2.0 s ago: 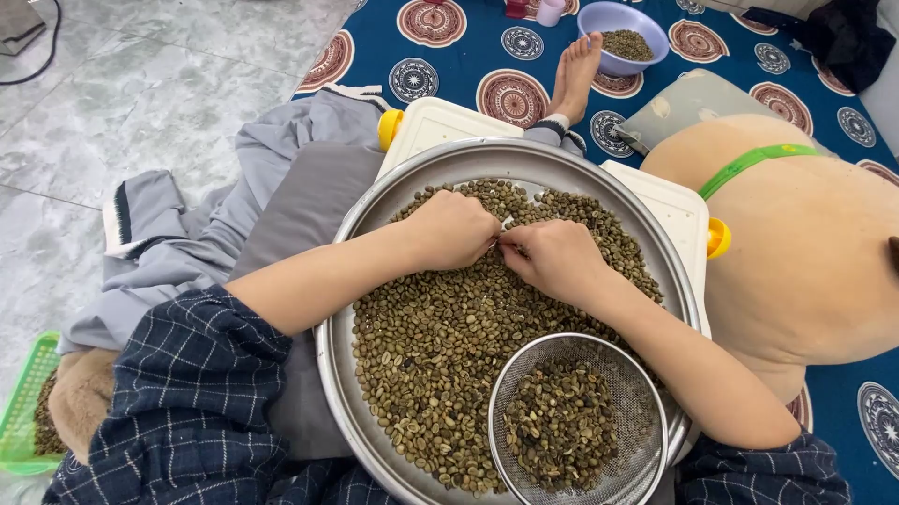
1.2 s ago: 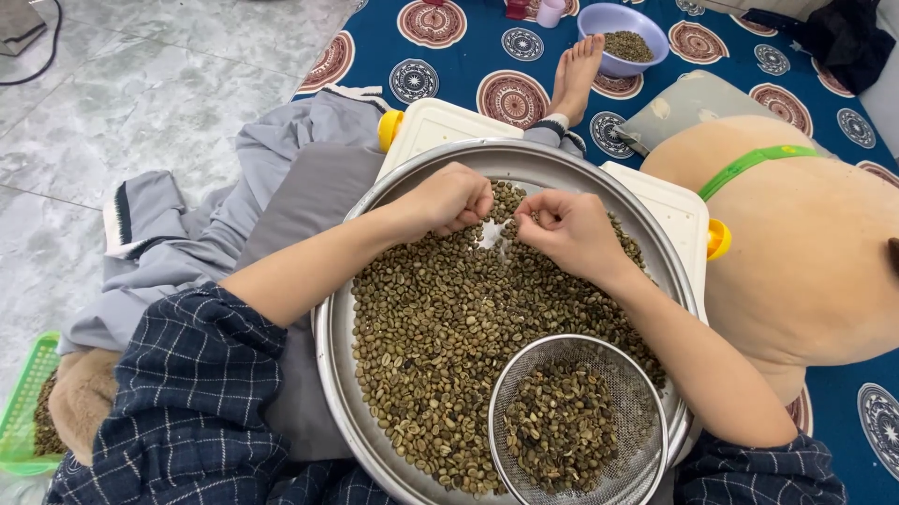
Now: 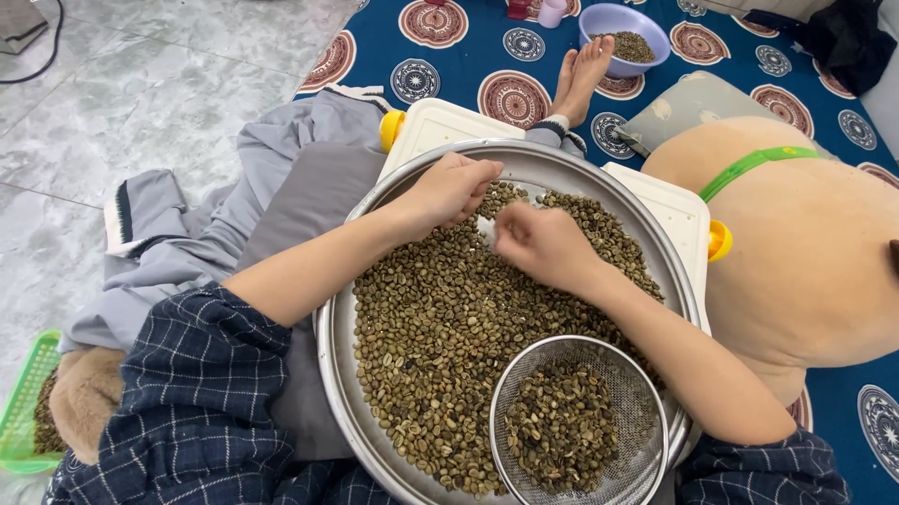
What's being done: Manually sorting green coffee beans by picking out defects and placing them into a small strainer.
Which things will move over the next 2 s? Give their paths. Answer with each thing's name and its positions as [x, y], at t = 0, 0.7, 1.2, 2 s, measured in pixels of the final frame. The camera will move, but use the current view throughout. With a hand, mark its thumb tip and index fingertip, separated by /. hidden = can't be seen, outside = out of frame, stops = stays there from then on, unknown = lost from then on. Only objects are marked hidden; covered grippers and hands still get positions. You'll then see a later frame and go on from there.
left hand: [498, 168]/[468, 192] [506, 180]/[478, 217] [540, 229]/[503, 259] [578, 480]/[607, 441]
right hand: [503, 233]/[497, 228] [576, 447]/[534, 420] [594, 465]/[557, 440] [603, 332]/[627, 263]

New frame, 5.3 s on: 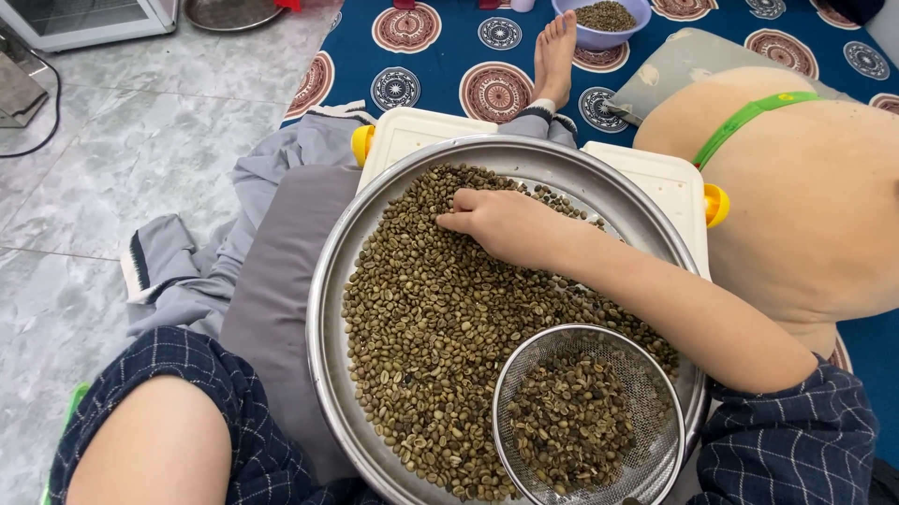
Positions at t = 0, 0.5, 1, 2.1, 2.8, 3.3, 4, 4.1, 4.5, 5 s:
right hand: [465, 218]/[447, 222] [466, 210]/[458, 213] [483, 226]/[476, 225] [476, 235]/[475, 233] [514, 183]/[503, 189] [495, 222]/[486, 213] [490, 226]/[491, 219] [491, 224]/[495, 221] [534, 171]/[517, 173] [502, 194]/[494, 190]

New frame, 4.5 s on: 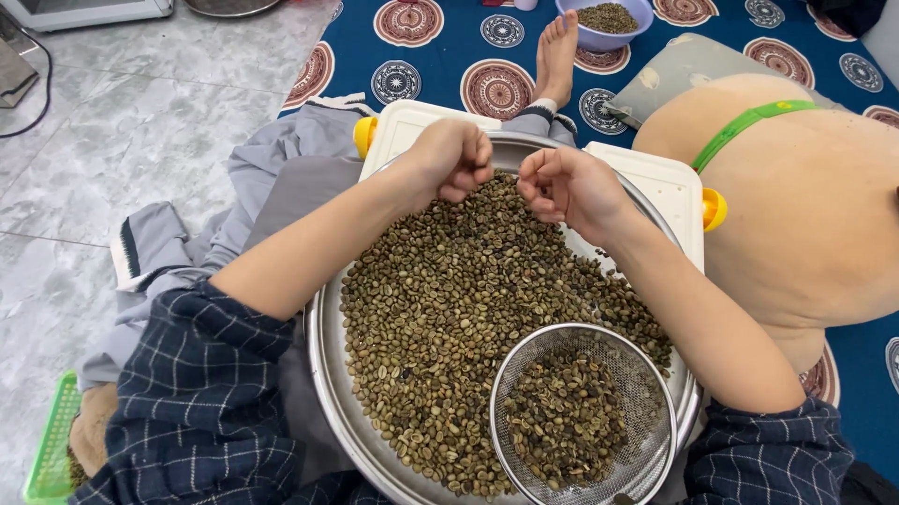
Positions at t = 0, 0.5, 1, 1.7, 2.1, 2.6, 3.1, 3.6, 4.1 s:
left hand: [474, 152]/[477, 156] [464, 169]/[457, 167] [468, 184]/[468, 182] [462, 157]/[454, 176] [457, 177]/[460, 172] [457, 183]/[459, 181] [447, 136]/[448, 151] [456, 188]/[458, 185] [461, 191]/[458, 186]
right hand: [540, 168]/[524, 170] [507, 190]/[499, 187] [505, 187]/[495, 182] [505, 163]/[506, 173] [503, 162]/[497, 163] [489, 183]/[490, 182] [509, 149]/[495, 157] [502, 190]/[499, 187] [512, 187]/[519, 189]

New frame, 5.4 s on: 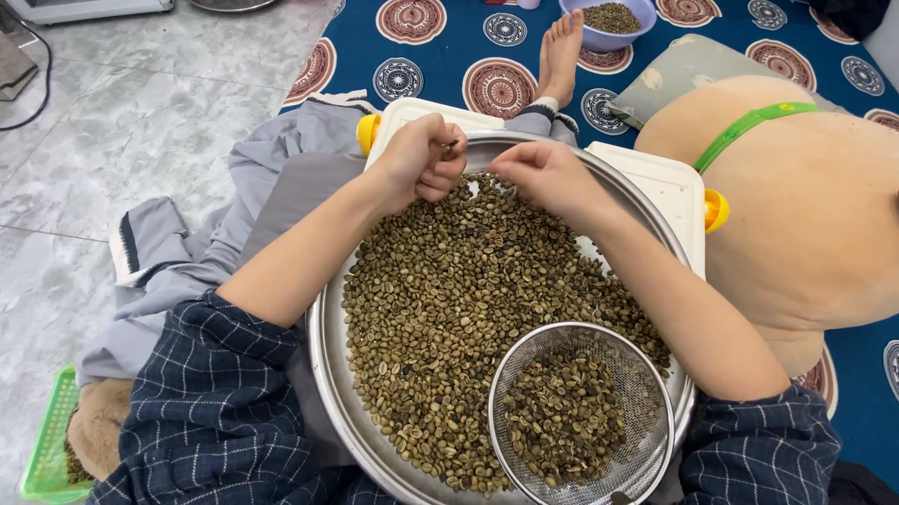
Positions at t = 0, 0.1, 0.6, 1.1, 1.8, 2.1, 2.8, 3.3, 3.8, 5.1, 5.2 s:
left hand: [454, 134]/[456, 143] [449, 137]/[453, 145] [468, 159]/[459, 179] [469, 163]/[461, 185] [481, 135]/[462, 171] [483, 137]/[470, 176] [482, 143]/[473, 181] [483, 143]/[477, 180] [487, 145]/[463, 182] [475, 176]/[475, 175] [475, 178]/[474, 177]
right hand: [502, 168]/[494, 172] [493, 182]/[486, 175] [495, 191]/[490, 183] [503, 179]/[506, 176] [500, 166]/[492, 158] [518, 175]/[512, 169] [509, 185]/[507, 181] [504, 179]/[509, 179] [512, 175]/[505, 169] [521, 155]/[515, 160] [532, 148]/[525, 151]

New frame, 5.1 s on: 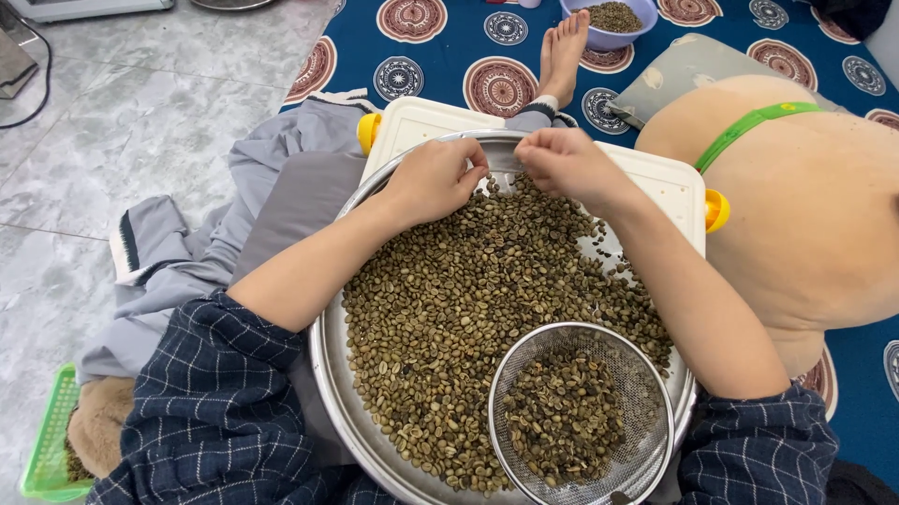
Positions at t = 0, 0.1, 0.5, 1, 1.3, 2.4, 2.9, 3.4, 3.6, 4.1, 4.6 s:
left hand: [476, 173]/[476, 173] [476, 176]/[475, 175] [476, 186]/[475, 186] [480, 163]/[483, 164] [467, 166]/[471, 181] [492, 189]/[493, 187] [496, 192]/[500, 185] [497, 164]/[494, 172] [487, 168]/[481, 184] [480, 164]/[483, 187] [486, 181]/[500, 190]
right hand: [523, 153]/[516, 157] [534, 145]/[526, 148] [529, 164]/[510, 168] [529, 168]/[505, 170] [521, 192]/[512, 187] [529, 204]/[525, 198] [516, 202]/[524, 198] [585, 139]/[557, 143] [541, 176]/[530, 178] [514, 199]/[510, 195] [565, 161]/[551, 156]

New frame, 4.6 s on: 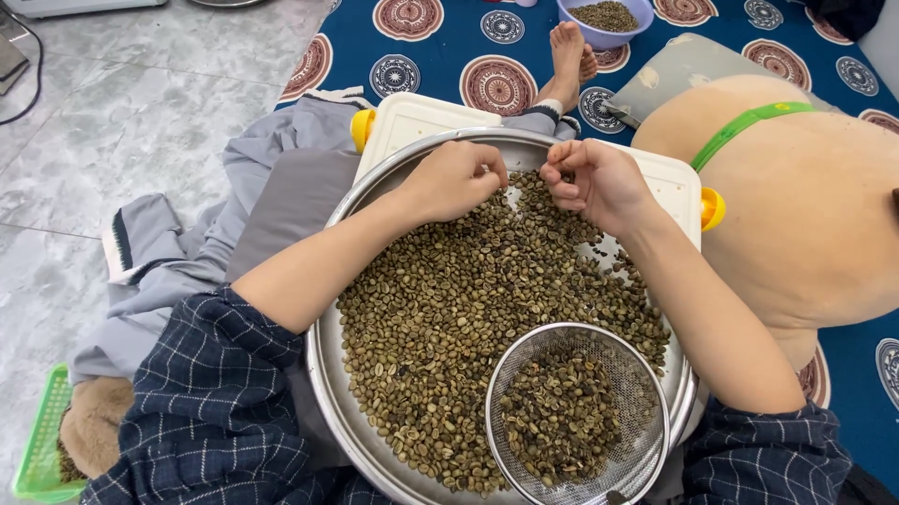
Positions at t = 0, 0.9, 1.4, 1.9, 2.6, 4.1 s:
left hand: [488, 179]/[502, 189] [484, 192]/[485, 194] [490, 197]/[489, 198] [484, 191]/[481, 190] [483, 196]/[492, 198] [503, 175]/[498, 178]
right hand: [568, 160]/[553, 155] [524, 202]/[510, 193] [513, 201]/[506, 195] [517, 186]/[515, 186] [539, 181]/[523, 190] [525, 179]/[523, 181]

